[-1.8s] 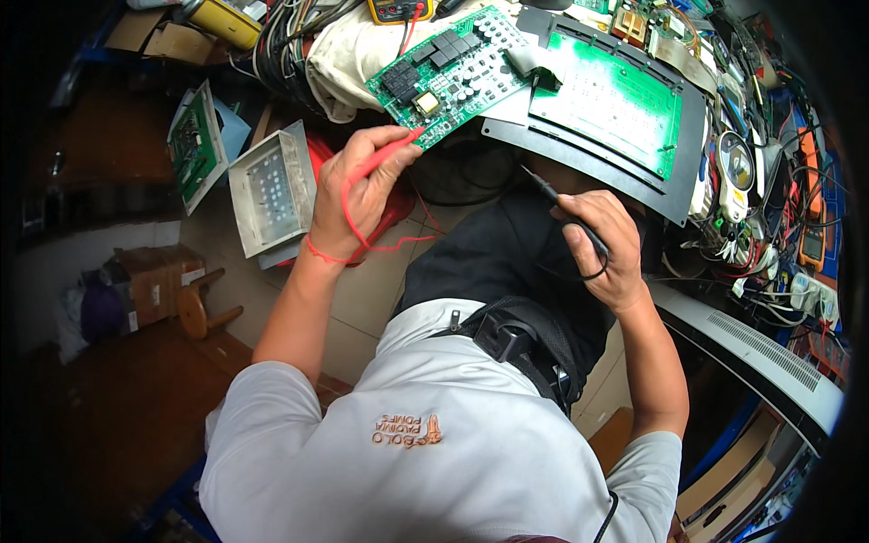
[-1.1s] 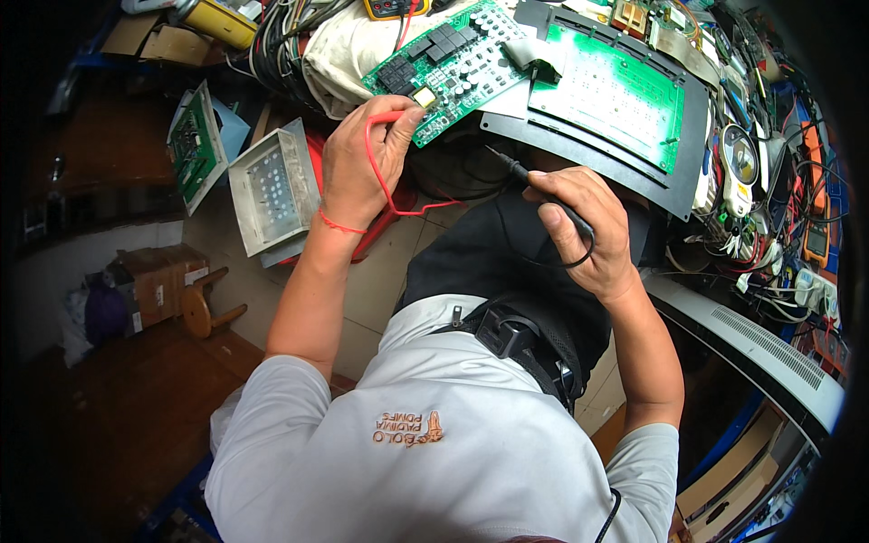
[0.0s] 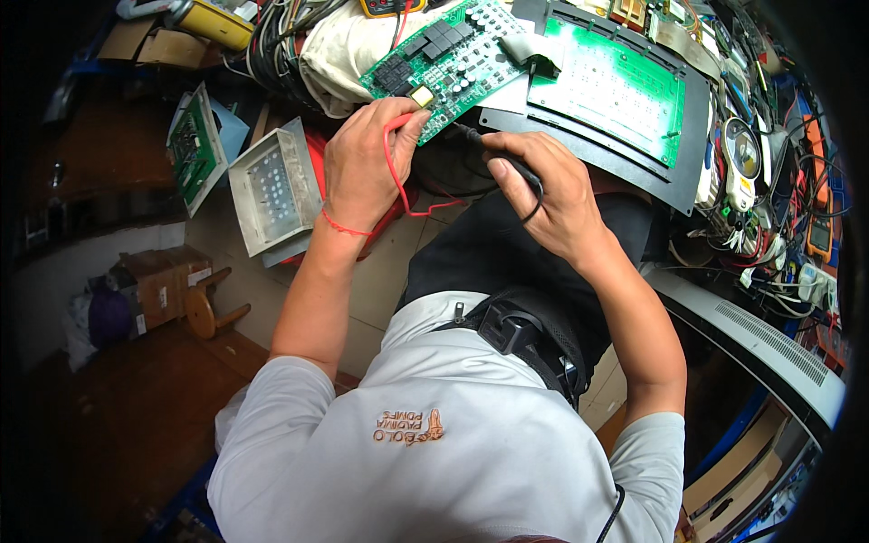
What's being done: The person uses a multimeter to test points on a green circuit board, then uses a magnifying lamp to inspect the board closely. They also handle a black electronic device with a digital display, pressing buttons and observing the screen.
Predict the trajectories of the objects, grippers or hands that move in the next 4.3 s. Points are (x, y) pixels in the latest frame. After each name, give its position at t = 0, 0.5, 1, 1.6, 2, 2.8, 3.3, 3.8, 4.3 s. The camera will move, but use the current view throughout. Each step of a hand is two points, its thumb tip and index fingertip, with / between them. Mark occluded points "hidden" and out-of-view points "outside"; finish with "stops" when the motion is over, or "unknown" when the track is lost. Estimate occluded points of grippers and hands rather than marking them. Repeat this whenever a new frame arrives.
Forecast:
black multimeter probe: (490, 147) (474, 141) (467, 141) (470, 133) (467, 139) stops
right hand: (489, 168)/(488, 144) (472, 160)/(471, 135) (464, 155)/(457, 131) stops

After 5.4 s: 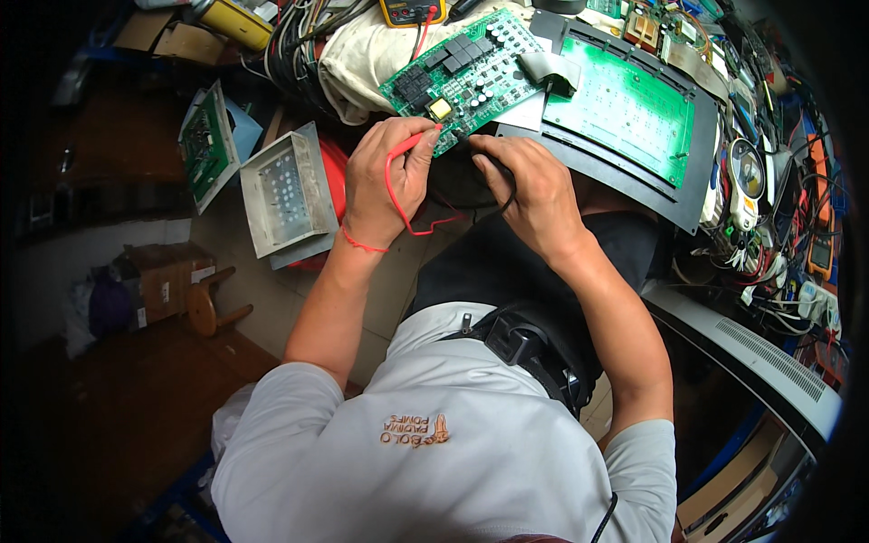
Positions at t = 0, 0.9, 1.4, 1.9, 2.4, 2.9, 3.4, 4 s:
red multimeter probe: (409, 143) (421, 146) (416, 147) (422, 152) stops

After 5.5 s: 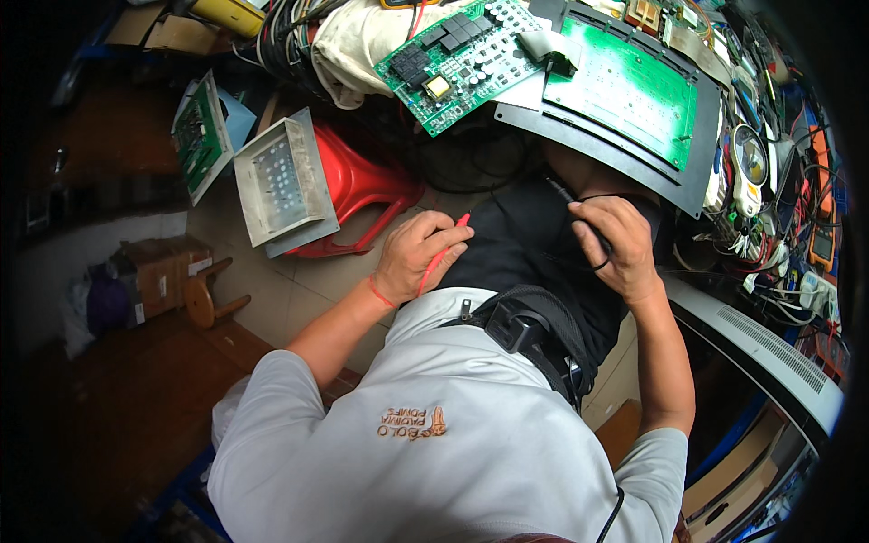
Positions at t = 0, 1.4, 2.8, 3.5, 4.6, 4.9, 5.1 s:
red multimeter probe: (449, 240) (581, 213) (633, 237) stops
white handheld magnifying glass: (750, 168) (750, 168) (705, 126) (463, 128) stops
left hand: (462, 244)/(466, 230) (534, 210)/(550, 156) (503, 272)/(491, 271) stops
right hand: (575, 226)/(574, 209) (577, 244)/(578, 229) (692, 189)/(741, 154) (499, 186)/(521, 109) (497, 185)/(519, 104) stops

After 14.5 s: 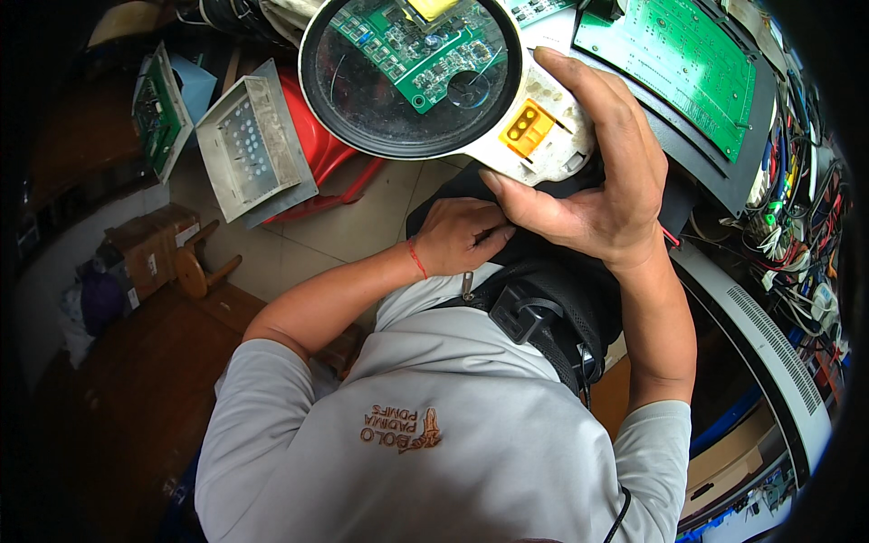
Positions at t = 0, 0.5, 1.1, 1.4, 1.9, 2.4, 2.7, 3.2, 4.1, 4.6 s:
white handheld magnifying glass: hidden (439, 78) (437, 78) (438, 79) (439, 80) (730, 85) (822, 162) (789, 146) (796, 152) (796, 152)
left hand: (508, 233)/(506, 223) (508, 233)/(507, 224) (509, 233)/(507, 223) (507, 232)/(508, 223) (508, 233)/(506, 224) (499, 230)/(483, 234) (496, 226)/(478, 232) (504, 227)/(488, 231) stops

